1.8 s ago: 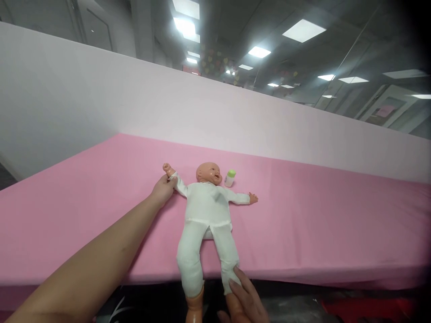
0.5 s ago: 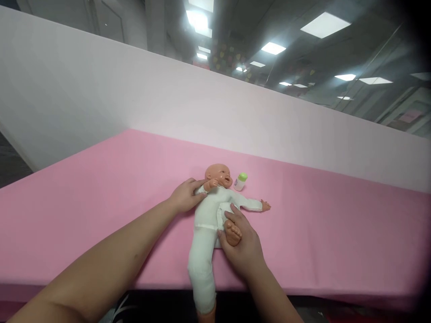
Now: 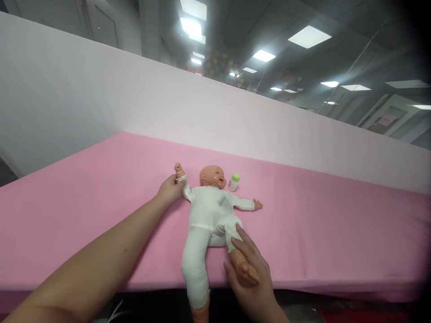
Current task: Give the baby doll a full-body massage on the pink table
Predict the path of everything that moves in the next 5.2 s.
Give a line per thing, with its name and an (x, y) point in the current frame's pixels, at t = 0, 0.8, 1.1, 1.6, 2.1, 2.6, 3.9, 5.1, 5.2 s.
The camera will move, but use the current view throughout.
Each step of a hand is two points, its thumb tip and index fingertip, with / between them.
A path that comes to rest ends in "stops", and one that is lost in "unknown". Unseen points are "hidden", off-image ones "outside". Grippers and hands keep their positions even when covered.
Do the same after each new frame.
left hand: (186, 181)/(184, 181) (185, 179)/(183, 182) (190, 184)/(188, 181) (201, 195)/(202, 185) (201, 194)/(202, 184) (182, 179)/(179, 183) (198, 194)/(201, 183) (182, 179)/(181, 180) (180, 179)/(179, 180)
right hand: (231, 262)/(232, 240) (232, 320)/(233, 284) (243, 307)/(248, 261) (219, 233)/(222, 208) (216, 240)/(216, 217) (235, 279)/(233, 249) (219, 238)/(219, 216) (248, 297)/(248, 265) (244, 309)/(243, 274)

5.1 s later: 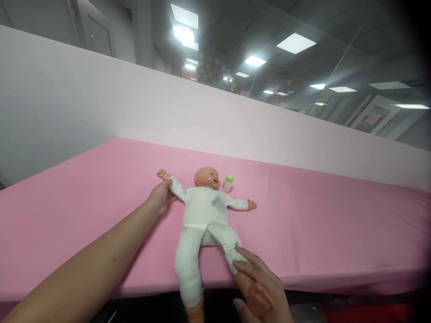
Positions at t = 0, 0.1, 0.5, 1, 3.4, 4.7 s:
left hand: (175, 182)/(175, 183) (173, 182)/(173, 183) (174, 180)/(176, 182) (182, 181)/(182, 184) (181, 183)/(179, 189) (172, 187)/(165, 173)
right hand: (239, 294)/(239, 262) (235, 306)/(234, 272) (226, 320)/(224, 285) (231, 267)/(231, 241) unknown

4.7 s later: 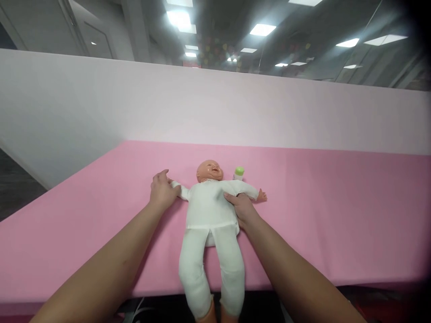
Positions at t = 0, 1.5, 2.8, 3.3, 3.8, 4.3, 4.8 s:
baby doll with white cloth body: (211, 217) hidden (204, 207) (209, 208) stops

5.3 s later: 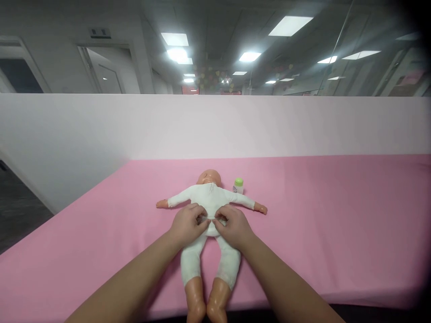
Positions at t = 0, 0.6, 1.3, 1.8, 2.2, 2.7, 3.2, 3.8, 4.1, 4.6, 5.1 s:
baby doll with white cloth body: (211, 219) (211, 222) (210, 226) (210, 229) (211, 229) (211, 233) (211, 233) (212, 236) stops
left hand: (207, 221)/(206, 220) (205, 217)/(206, 222) (204, 220)/(205, 221) (204, 221)/(208, 220) (206, 220)/(209, 210) (206, 220)/(209, 218) (207, 220)/(210, 206) (206, 219)/(209, 212) (207, 221)/(211, 203) (207, 220)/(207, 215) (207, 222)/(211, 203)
right hand: (216, 221)/(217, 222) (217, 220)/(217, 224) (217, 222)/(215, 221) (217, 222)/(214, 222) (217, 221)/(216, 214) (219, 220)/(217, 221) (218, 220)/(216, 212) (219, 220)/(217, 216) (219, 219)/(217, 210) (218, 218)/(216, 217) (219, 218)/(217, 207)

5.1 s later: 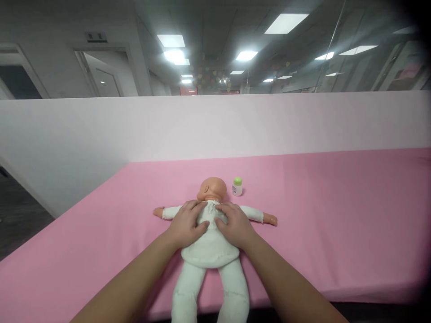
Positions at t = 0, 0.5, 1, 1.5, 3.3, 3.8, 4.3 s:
baby doll with white cloth body: (211, 240) (212, 239) (211, 240) (211, 240) (208, 226) (212, 223) (223, 229)
left hand: (206, 222)/(210, 203) (207, 222)/(210, 203) (207, 222)/(211, 204) (207, 222)/(210, 204) (198, 204)/(192, 209) (214, 216)/(219, 200) (246, 218)/(237, 190)
right hand: (218, 218)/(216, 208) (218, 218)/(216, 208) (217, 218)/(215, 208) (218, 218)/(216, 209) (217, 216)/(222, 194) (220, 215)/(226, 187) (233, 204)/(222, 198)

